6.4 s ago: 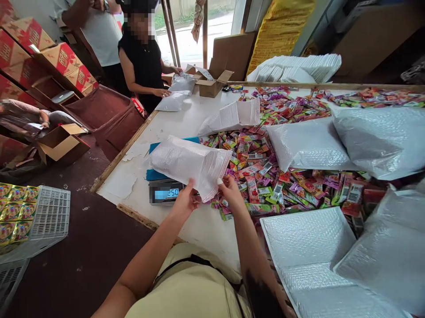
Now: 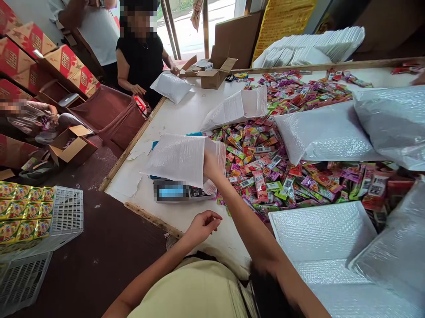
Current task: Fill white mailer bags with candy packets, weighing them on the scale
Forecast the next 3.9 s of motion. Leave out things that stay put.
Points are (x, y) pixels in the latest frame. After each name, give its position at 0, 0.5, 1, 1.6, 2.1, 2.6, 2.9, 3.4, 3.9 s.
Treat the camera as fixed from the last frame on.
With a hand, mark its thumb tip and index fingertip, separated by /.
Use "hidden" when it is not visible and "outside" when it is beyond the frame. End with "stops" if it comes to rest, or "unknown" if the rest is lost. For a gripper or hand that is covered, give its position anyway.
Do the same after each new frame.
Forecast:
white bubble mailer: (181, 160) (181, 160) (181, 160) (181, 160) (182, 161) (125, 153) (138, 78) (172, 90) (172, 90)
red and green candy packet: hidden (215, 163) (261, 173) hidden hidden hidden hidden hidden hidden
left hand: (223, 221)/(222, 221) (225, 229)/(226, 227) (225, 232)/(226, 229) (203, 188)/(214, 195) (204, 181)/(201, 191) (75, 126)/(81, 147) (105, 58)/(107, 58) (216, 117)/(213, 117) (246, 256)/(247, 251)
right hand: (195, 162)/(190, 158) (220, 165)/(216, 160) (259, 176)/(261, 172) (236, 173)/(237, 166) (223, 173)/(217, 174) (268, 200)/(263, 197) (266, 204)/(263, 202) (281, 222)/(273, 219) (372, 164)/(380, 154)

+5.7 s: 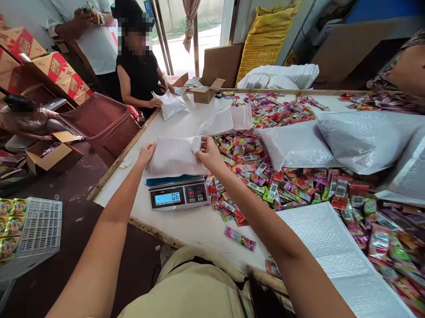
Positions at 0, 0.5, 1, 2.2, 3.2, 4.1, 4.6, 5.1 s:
green candy packet: hidden hidden hidden (205, 157) (264, 160) hidden hidden hidden
red candy packet: hidden hidden hidden hidden hidden hidden (208, 158) (240, 164)
left hand: (157, 144)/(158, 147) (147, 183)/(143, 178) (156, 186)/(153, 183) (156, 189)/(154, 188) (153, 188)/(151, 188) stops
right hand: (193, 150)/(196, 139) (226, 173)/(225, 171) (188, 167)/(184, 156) (207, 163)/(199, 159) (269, 163)/(267, 159) (200, 170)/(192, 163) (215, 166)/(213, 164) (238, 171)/(240, 168)

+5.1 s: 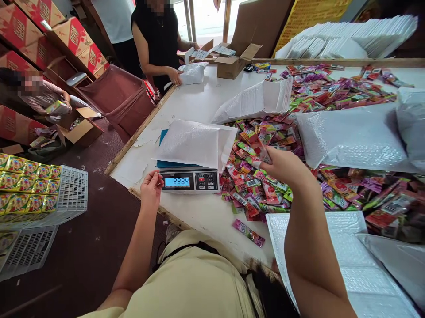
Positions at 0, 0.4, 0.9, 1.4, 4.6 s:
left hand: (160, 171)/(158, 171) (158, 172)/(156, 172) (158, 173)/(156, 173) (159, 174)/(157, 174) (167, 131)/(170, 129)
right hand: (258, 162)/(262, 159) (283, 161)/(279, 158) unknown

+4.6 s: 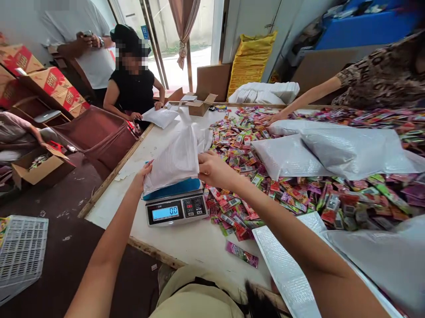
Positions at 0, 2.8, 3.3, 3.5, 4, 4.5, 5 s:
white bubble mailer: (173, 162) (184, 171) stops
left hand: (153, 165)/(155, 162) (167, 171)/(166, 163) (158, 179)/(158, 174) (189, 207)/(188, 206) (254, 215)/(248, 225) (243, 241)/(243, 241) (239, 244)/(240, 244)
right hand: (196, 171)/(199, 178) (192, 179)/(187, 165) (231, 187)/(228, 184) (245, 191)/(247, 174) (231, 198)/(230, 193) (218, 188)/(215, 180) (208, 188)/(197, 181)

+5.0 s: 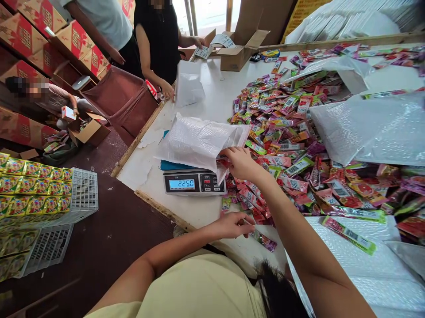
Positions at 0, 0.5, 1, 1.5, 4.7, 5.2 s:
white bubble mailer: (199, 143) (199, 143) (199, 143) (201, 143) (195, 98) (195, 98)
red candy packet: (224, 161) (317, 198) (263, 243) stops
left hand: (256, 227)/(258, 227) (242, 210)/(237, 217) (223, 187)/(218, 200) (221, 169)/(217, 183) (319, 239)/(323, 203) (168, 122)/(171, 127)
right hand: (229, 164)/(218, 155) (317, 202)/(304, 194) (291, 226)/(281, 212) (288, 208)/(281, 199) unknown

